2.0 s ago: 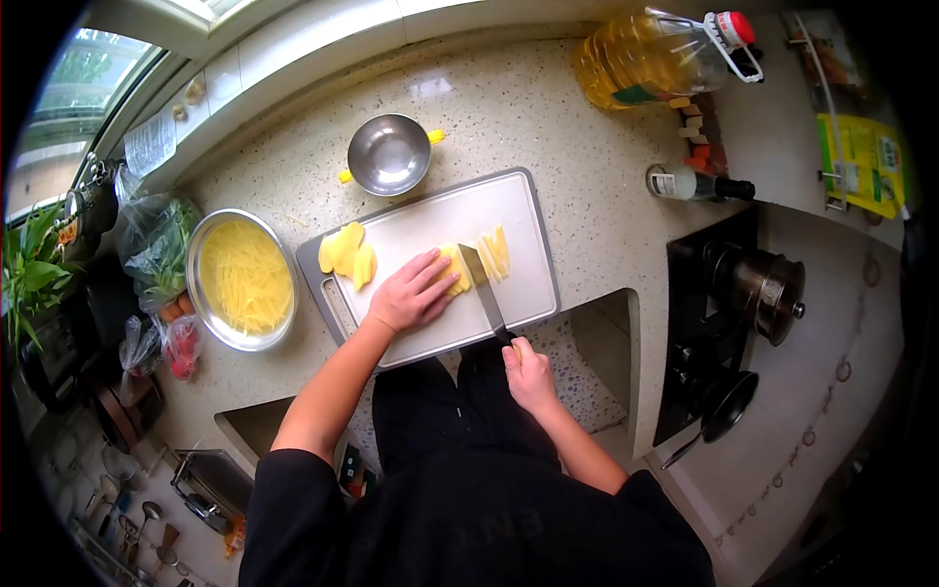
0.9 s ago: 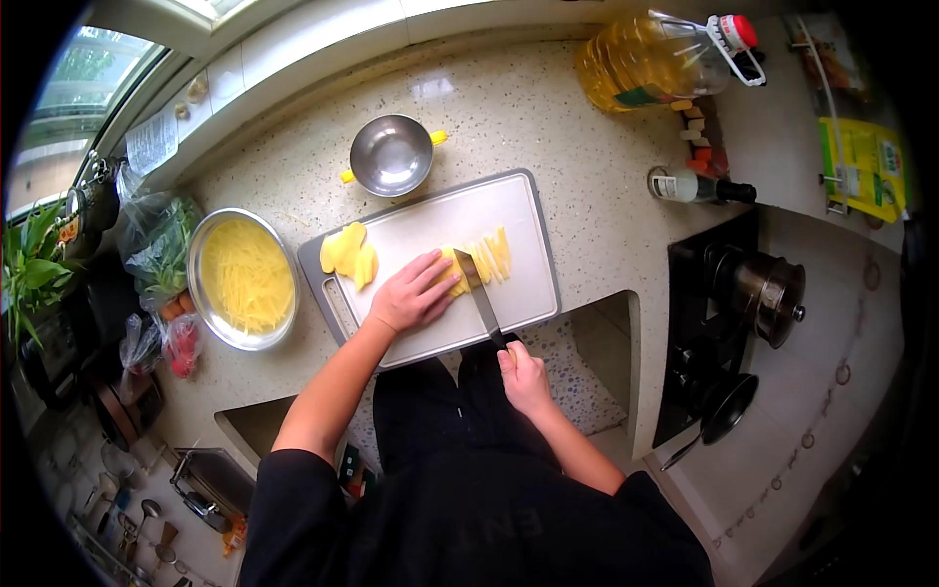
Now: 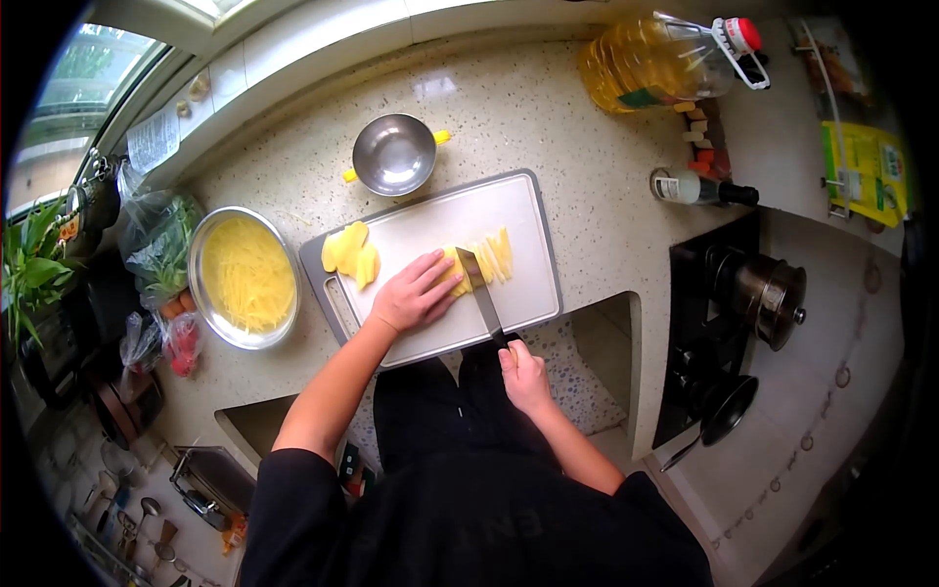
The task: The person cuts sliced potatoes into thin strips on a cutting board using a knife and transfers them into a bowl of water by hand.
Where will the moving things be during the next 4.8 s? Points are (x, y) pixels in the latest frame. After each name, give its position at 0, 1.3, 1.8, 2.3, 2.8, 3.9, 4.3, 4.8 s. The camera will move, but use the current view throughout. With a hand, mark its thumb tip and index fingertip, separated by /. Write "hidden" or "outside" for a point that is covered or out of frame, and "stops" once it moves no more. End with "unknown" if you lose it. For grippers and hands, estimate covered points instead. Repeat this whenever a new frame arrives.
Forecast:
cleaver with wooden handle: hidden (483, 283) (393, 305) (290, 344) (276, 346) (484, 289) stops
small bunch of thin potato strips: hidden (485, 254) (374, 279) (251, 324) hidden hidden hidden hidden
left hand: (448, 295)/(461, 275) (445, 299)/(454, 280) (368, 372)/(351, 345) (287, 358)/(256, 326) (156, 363)/(137, 332) (438, 298)/(454, 279) (440, 296)/(450, 278) unknown

